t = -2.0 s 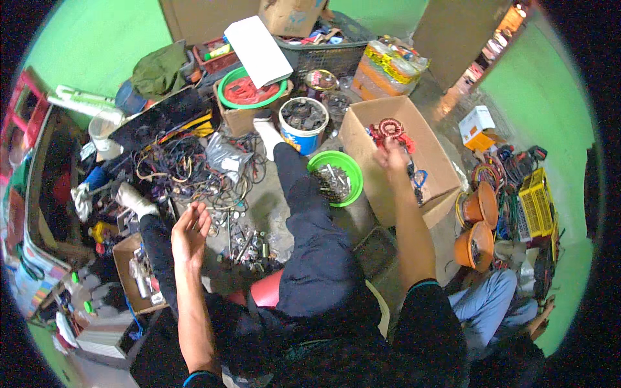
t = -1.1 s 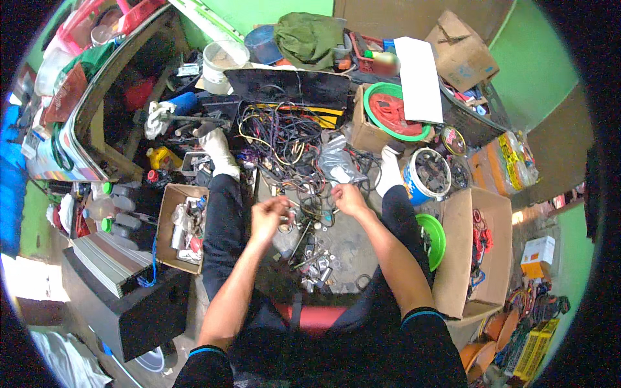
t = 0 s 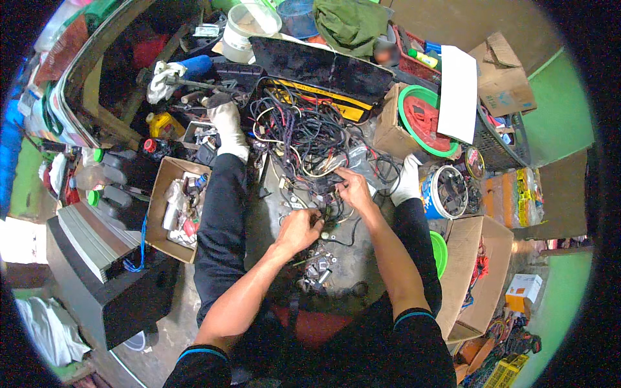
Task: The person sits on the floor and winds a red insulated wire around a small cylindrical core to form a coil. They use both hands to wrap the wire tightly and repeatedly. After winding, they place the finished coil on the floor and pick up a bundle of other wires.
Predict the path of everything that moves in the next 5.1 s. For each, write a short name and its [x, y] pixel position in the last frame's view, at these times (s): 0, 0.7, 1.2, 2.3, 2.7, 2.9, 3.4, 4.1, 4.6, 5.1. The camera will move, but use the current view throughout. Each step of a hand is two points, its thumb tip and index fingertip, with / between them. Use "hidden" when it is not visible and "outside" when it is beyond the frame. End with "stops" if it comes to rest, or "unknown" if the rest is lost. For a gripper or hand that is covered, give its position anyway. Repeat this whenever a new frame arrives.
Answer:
black power adapter with cord: [328, 180] [355, 174] [336, 257] [446, 187] [466, 169] [454, 171] [452, 168] [451, 168] hidden hidden
left hand: [322, 223]/[318, 216] [320, 216]/[311, 205] [326, 216]/[332, 205] [324, 224]/[322, 208] [327, 236]/[327, 224] [324, 236]/[323, 225] [323, 239]/[320, 229] [325, 250]/[325, 237] [326, 257]/[326, 246] [329, 275]/[323, 265]
right hand: [342, 183]/[336, 169] [346, 180]/[359, 173] [346, 253]/[336, 236] [451, 192]/[446, 194] [477, 162]/[477, 169] [458, 159]/[472, 174] [461, 158]/[476, 165] [445, 162]/[463, 166] [354, 159]/[354, 140] [343, 145]/[348, 136]

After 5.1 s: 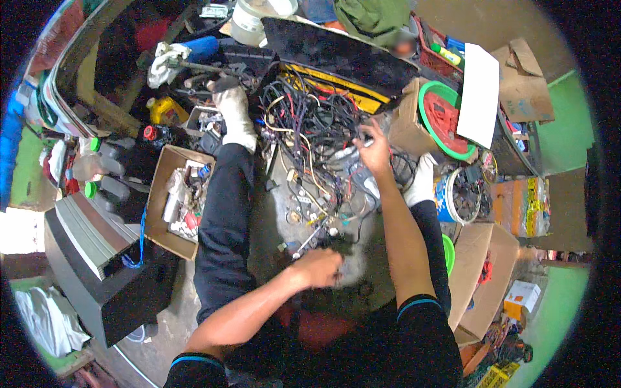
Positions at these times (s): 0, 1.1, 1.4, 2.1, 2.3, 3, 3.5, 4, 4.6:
tangled bundle of cables: [310, 124] [313, 97] [309, 97] [308, 99] [309, 97] [307, 107] [311, 112] stops
handful of small metal parts and wires: [315, 262] [309, 259] [300, 260] [304, 230] [308, 216] [311, 207] [317, 211] [321, 216] [325, 223]
left hand: [337, 275]/[331, 265] [329, 109]/[331, 108] [332, 108]/[334, 106] [325, 121]/[331, 116] [327, 123]/[334, 117] [325, 134]/[324, 130] [277, 201]/[257, 195] [312, 205]/[301, 191] [321, 216]/[315, 205]
right hand: [357, 138]/[363, 129] [315, 267]/[331, 245] [307, 260]/[311, 242] [292, 279]/[282, 271] [295, 244]/[288, 234] [310, 235]/[304, 228] [359, 261]/[375, 277] [338, 218]/[346, 202] [340, 214]/[341, 205]

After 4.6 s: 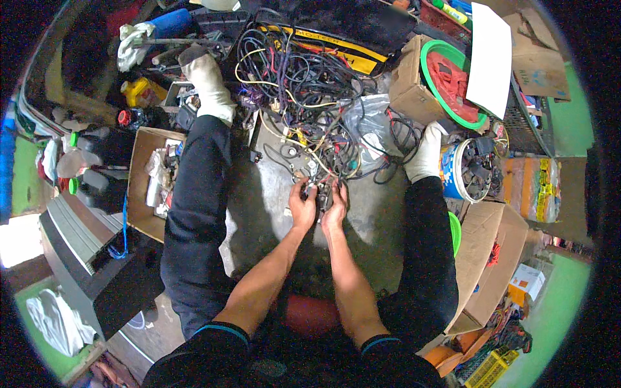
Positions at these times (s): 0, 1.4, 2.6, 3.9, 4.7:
handful of small metal parts and wires: [319, 197] [333, 233] [377, 240] [313, 171] [285, 143]
flat brown strip: hidden [314, 260] [345, 271] [307, 231] [267, 195]
small black plastic block: hidden hidden [396, 281] [340, 184] [295, 159]
left hand: [314, 190]/[307, 178] [304, 238]/[324, 229] [345, 219]/[396, 214] [317, 148]/[368, 119] [275, 120]/[315, 99]
right hand: [335, 187]/[336, 177] [376, 233]/[356, 218] [460, 293]/[463, 226] [552, 143]/[530, 127] [477, 177]/[478, 182]

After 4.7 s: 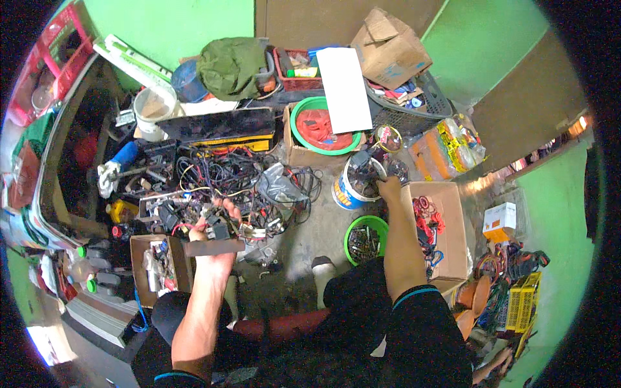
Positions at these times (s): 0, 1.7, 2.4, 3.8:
handful of small metal parts and wires: [215, 223] [230, 216] [231, 207] [220, 213]
flat brown strip: [213, 247] [230, 243] [231, 231] [251, 179]
small black plastic block: [219, 229] [242, 225] hidden hidden
left hand: [205, 215]/[217, 201] [212, 208]/[219, 195] [218, 201]/[228, 187] [206, 205]/[214, 189]
right hand: [377, 180]/[382, 182] [248, 235]/[242, 201] [350, 175]/[350, 162] [261, 199]/[263, 183]

